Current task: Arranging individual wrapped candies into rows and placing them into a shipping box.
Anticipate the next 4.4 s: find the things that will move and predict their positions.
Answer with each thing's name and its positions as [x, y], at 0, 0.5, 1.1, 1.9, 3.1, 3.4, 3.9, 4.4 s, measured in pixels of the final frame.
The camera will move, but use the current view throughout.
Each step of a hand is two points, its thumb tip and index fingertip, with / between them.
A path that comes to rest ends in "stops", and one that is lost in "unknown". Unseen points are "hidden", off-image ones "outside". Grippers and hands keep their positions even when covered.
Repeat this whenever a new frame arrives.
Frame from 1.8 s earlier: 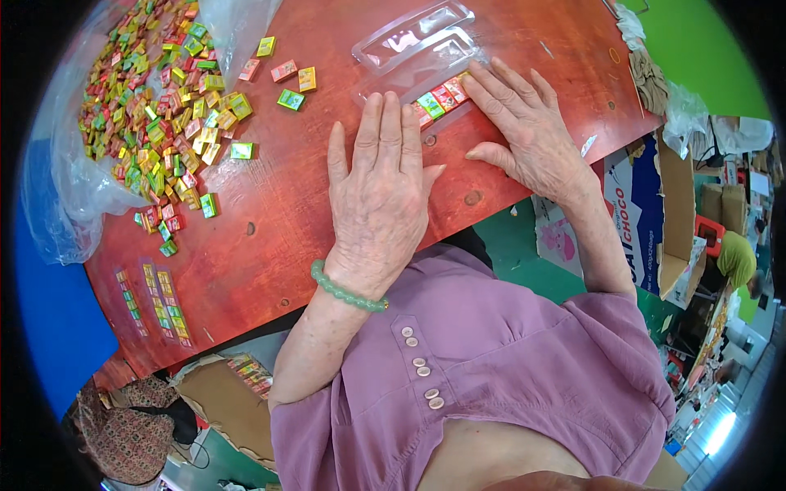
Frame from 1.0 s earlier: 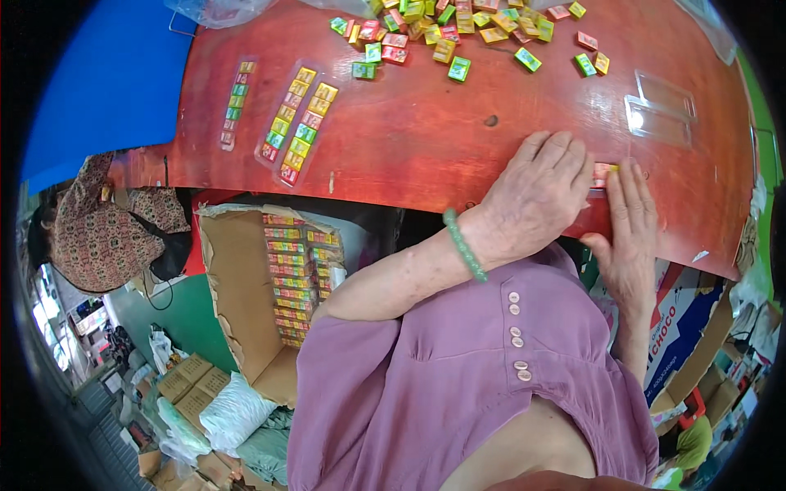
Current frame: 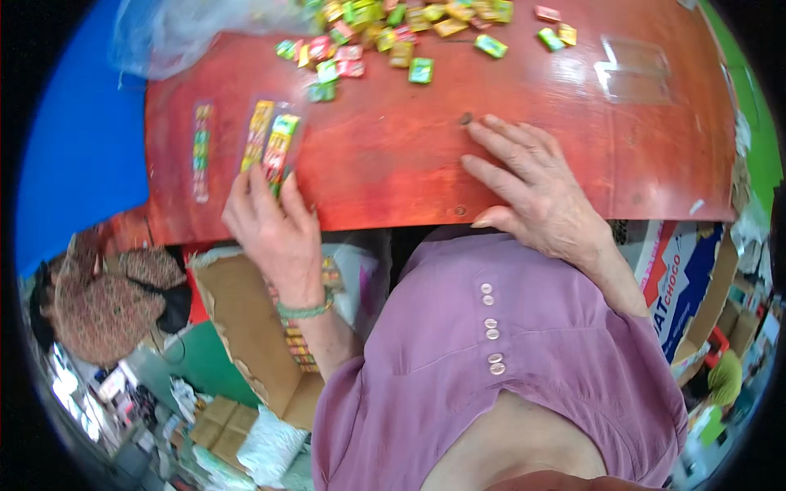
orange-yellow wrapped candy: [567, 34] [558, 70] [541, 118] [550, 91] [533, 112] [525, 118] [515, 85] [512, 86]
green wrapped candy: [550, 39] [550, 39] [550, 39] [520, 86] [513, 114] [505, 119] [495, 87] [479, 87]
pink wrapped candy: [548, 14] [536, 13] [511, 59] stops
orange-yellow wrapped candy: hidden hidden [470, 124] [472, 124] [480, 125] [483, 127] [434, 97] [449, 100]
green wrapped candy: hidden hidden [460, 152] [457, 132] [457, 133] [446, 123] [425, 105] [432, 104]
left hand: [286, 179]/[257, 164] [423, 90]/[406, 41] [465, 150]/[476, 104] [471, 142]/[452, 111] [465, 154]/[458, 112] [482, 146]/[474, 113] [439, 108]/[428, 86] [462, 112]/[451, 76]
right hand: [475, 229]/[469, 157] [508, 53]/[515, 15] [550, 138]/[544, 91] [535, 98]/[547, 76] [519, 127]/[512, 95] [513, 132]/[507, 103] [503, 97]/[498, 74] [490, 98]/[473, 73]

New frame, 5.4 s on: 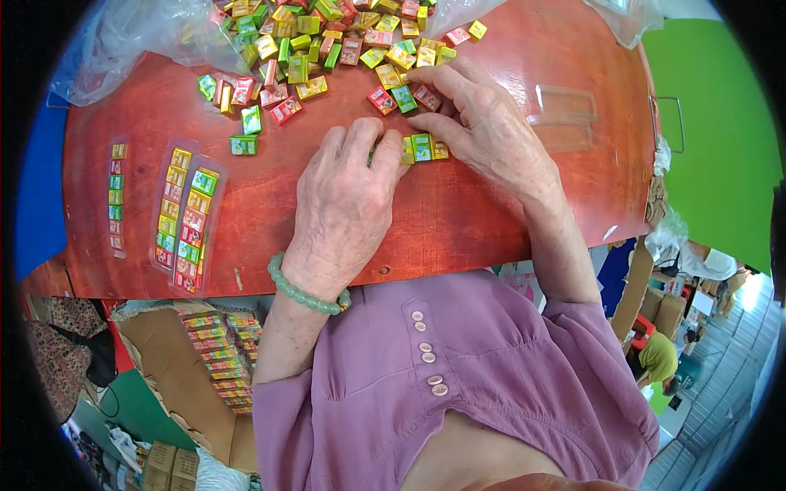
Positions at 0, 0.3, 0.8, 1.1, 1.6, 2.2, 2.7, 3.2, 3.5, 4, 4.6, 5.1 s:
clear plastic candy tray: [562, 134] [562, 134] [562, 134] [562, 134] [562, 134] [562, 134] [562, 134] [562, 134] [562, 134] [565, 124] [541, 136] [437, 199]
orange-yellow wrapped candy: [440, 149] [440, 149] [440, 149] [440, 149] [440, 149] [443, 148] [475, 178] [574, 139] [572, 126] [577, 125] [564, 137] hidden
green wrapped candy: [421, 147] [421, 147] [421, 147] [421, 147] [421, 147] [424, 146] [455, 174] [561, 134] [559, 122] [564, 123] [550, 136] hidden
pink wrapped candy: [426, 97] [420, 99] [445, 128] [458, 146] [458, 146] [456, 148] [478, 179] [575, 136] [573, 121] [577, 122] hidden hidden
yellow wrapped candy: [407, 151] [407, 152] [408, 151] [408, 149] [407, 152] [410, 153] [461, 179] [559, 135] [556, 126] [561, 125] [544, 139] hidden
orange-yellow wrapped candy: hidden hidden hidden hidden hidden hidden hidden hidden hidden [530, 117] [516, 132] hidden
green wrapped candy: [372, 155] [371, 154] [365, 151] [363, 154] [368, 152] [367, 143] [389, 166] hidden hidden hidden hidden hidden
yellow wrapped candy: [445, 56] [445, 56] [445, 56] [445, 56] [451, 66] [469, 145] [534, 138] [581, 135] [579, 119] [583, 121] hidden hidden
left hand: [399, 167]/[392, 139] [399, 165]/[393, 141] [395, 165]/[391, 136] [395, 167]/[391, 137] [399, 167]/[395, 136] [402, 166]/[404, 127] [423, 182]/[435, 153] [541, 139]/[542, 120] [539, 135]/[539, 114] [527, 154]/[536, 112] [513, 175]/[514, 128] [427, 228]/[427, 184]
right hand: [421, 111]/[419, 80] [413, 107]/[407, 81] [456, 121]/[462, 108] [466, 121]/[465, 102] [448, 74]/[454, 45] [455, 165]/[439, 119] [464, 180]/[466, 158] [563, 139]/[563, 119] [560, 128]/[555, 105] [563, 144]/[573, 110] [545, 172]/[561, 126] [461, 221]/[458, 169]

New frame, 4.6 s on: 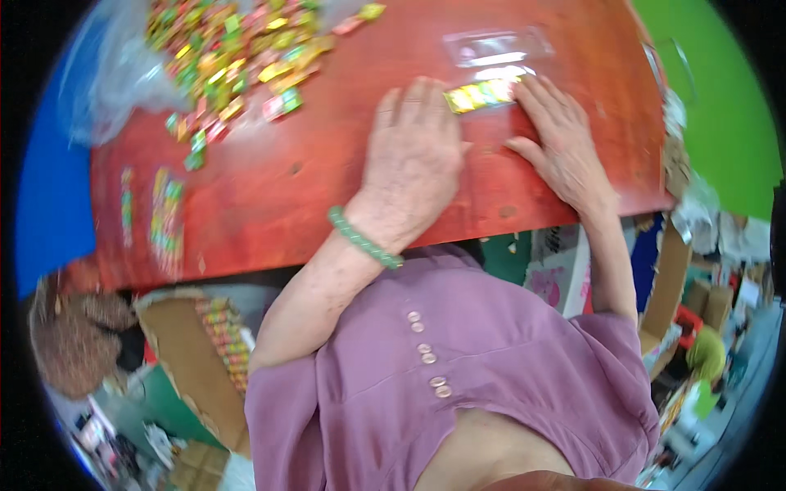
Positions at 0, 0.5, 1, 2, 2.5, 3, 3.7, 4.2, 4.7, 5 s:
clear plastic candy tray: [474, 96] [346, 181] [163, 207] [158, 204] [156, 219] stops
green wrapped candy: [291, 101] [291, 101] [291, 101] [291, 101] [310, 128] [318, 152] stops
orange-yellow wrapped candy: hidden hidden hidden hidden hidden [373, 137] [383, 156] [344, 142] [358, 158] [354, 155]
yellow wrapped candy: hidden hidden hidden hidden hidden [280, 169] [294, 172] [296, 165] [329, 188] [319, 183]
red wrapped candy: hidden hidden hidden hidden hidden hidden [287, 197] [280, 177] hidden hidden
left hand: [458, 147]/[443, 96] [353, 213]/[338, 168] [172, 230]/[154, 209] [180, 211]/[168, 185] [277, 147]/[266, 106] [286, 198]/[281, 163] [297, 211]/[283, 161] [286, 184]/[274, 159] [327, 199]/[321, 173] [317, 200]/[304, 182]
right hand: [510, 141]/[516, 84] [404, 204]/[379, 150] [349, 209]/[326, 162] [343, 184]/[324, 156] [313, 111]/[285, 89] [377, 145]/[365, 121] [383, 171]/[377, 140] [341, 157]/[338, 125] [356, 177]/[347, 144] [349, 172]/[331, 138]

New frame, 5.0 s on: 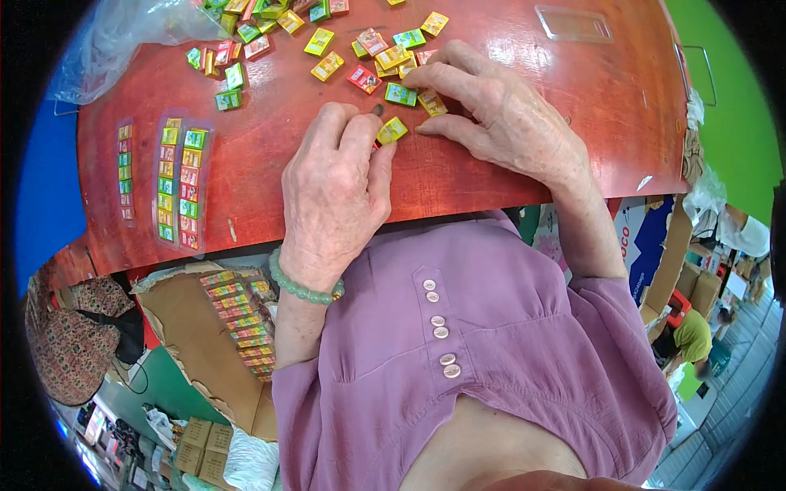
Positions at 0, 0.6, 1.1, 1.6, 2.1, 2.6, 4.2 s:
green wrapped candy: [400, 95] [415, 148] [410, 138] [393, 144] [379, 142] stops
orange-yellow wrapped candy: [432, 104] [441, 111] [448, 118] [421, 127] [394, 138] [397, 132] [397, 132]
yellow wrapped candy: [391, 131] [376, 142] [378, 145] [377, 153] [366, 152] hidden [369, 151]
pink wrapped candy: [427, 58] [427, 58] [427, 58] [427, 58] [427, 58] hidden [449, 73]
left hand: [385, 150]/[374, 129] [374, 161]/[371, 117] [379, 168]/[365, 126] [370, 171]/[373, 128] [371, 163]/[363, 125] unknown
right hand: [426, 122]/[411, 82] [433, 154]/[427, 134] [439, 137]/[425, 100] [405, 158]/[392, 127] [394, 150]/[373, 113] [425, 57]/[417, 36] [454, 79]/[449, 53]

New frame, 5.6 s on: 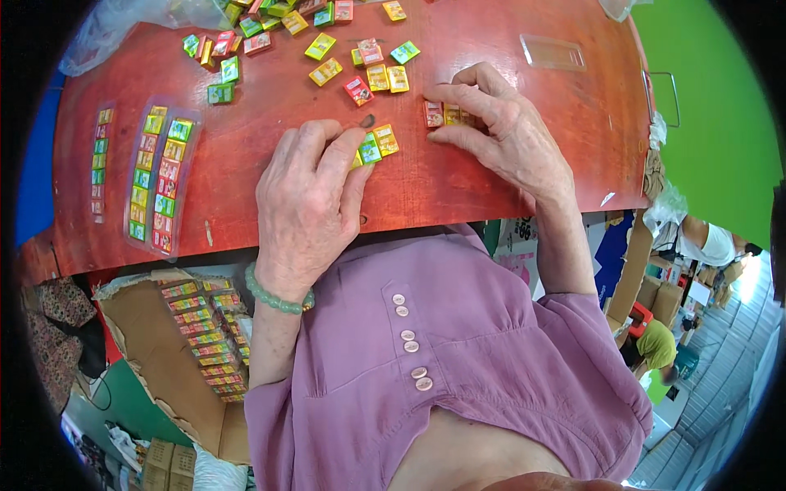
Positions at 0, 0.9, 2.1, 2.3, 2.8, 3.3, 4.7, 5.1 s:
clear plastic candy tray: [144, 173] [144, 173] [144, 173] [144, 173] [144, 173] [144, 173] [153, 160] [130, 169]
clear plastic candy tray: [553, 53] [553, 53] [551, 50] [536, 49] [538, 70] [459, 98] [157, 167] [133, 176]
clear tray filled with candies: hidden hidden hidden hidden hidden hidden [164, 164] [142, 173]
green wrapped candy: [368, 149] [392, 154] [530, 48] [528, 49] hidden hidden hidden hidden
orange-yellow wrapped candy: [386, 140] [405, 148] [537, 50] [537, 50] hidden hidden hidden hidden
yellow wrapped candy: [355, 158] [381, 157] hidden hidden hidden hidden hidden hidden
pink wrapped candy: [434, 114] hidden [553, 51] [554, 52] hidden hidden hidden hidden
orange-yellow wrapped candy: [452, 114] hidden [566, 53] hidden hidden hidden hidden hidden
left hand: [360, 166]/[358, 134] [385, 164]/[391, 128] [530, 75]/[526, 43] [531, 88]/[526, 32] [533, 88]/[523, 62] [428, 129]/[424, 87] [139, 206]/[128, 206] [124, 216]/[119, 212]
right hand: [442, 136]/[433, 91] [419, 158]/[417, 127] [550, 69]/[555, 36] [540, 82]/[553, 39] [558, 98]/[561, 65] [501, 112]/[487, 60] [166, 120]/[159, 86] [132, 127]/[140, 99]

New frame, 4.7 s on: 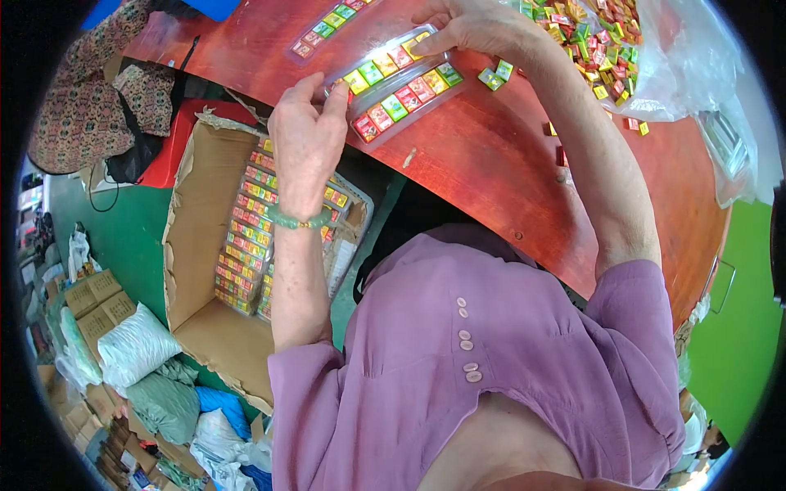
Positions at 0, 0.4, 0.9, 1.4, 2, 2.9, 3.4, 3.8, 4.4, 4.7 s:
clear plastic candy tray: [408, 101] [408, 101] [402, 113] [392, 123] [392, 176] [284, 295] [289, 260] [304, 251] [308, 235] [306, 231]
clear plastic candy tray: [381, 68] [369, 55] [395, 97] [388, 110] [387, 165] [282, 288] [285, 257] [306, 248] [310, 231] [307, 228]
clear plastic candy tray: [384, 75] [374, 63] [397, 103] [385, 117] [383, 176] [277, 299] [284, 261] [304, 250] [308, 232] [305, 229]
clear tray filled with candies: [386, 79] [375, 68] [400, 108] [393, 118] [395, 169] [285, 291] [288, 259] [305, 251] [308, 235] [306, 231]
left hand: [338, 86]/[316, 77] [328, 81]/[312, 73] [355, 116]/[336, 101] [367, 119]/[349, 103] [359, 170]/[339, 150] [282, 285]/[283, 261] [287, 266]/[289, 252] [304, 249]/[308, 244] [307, 231]/[311, 228] [307, 227]/[310, 224]
right hand: [426, 54]/[423, 23] [416, 34]/[418, 19] [437, 94]/[421, 48] [460, 103]/[433, 79] [455, 148]/[399, 126] [279, 258]/[264, 258] [268, 210]/[249, 206] [321, 156]/[280, 137] [332, 157]/[308, 139] [331, 161]/[316, 140]

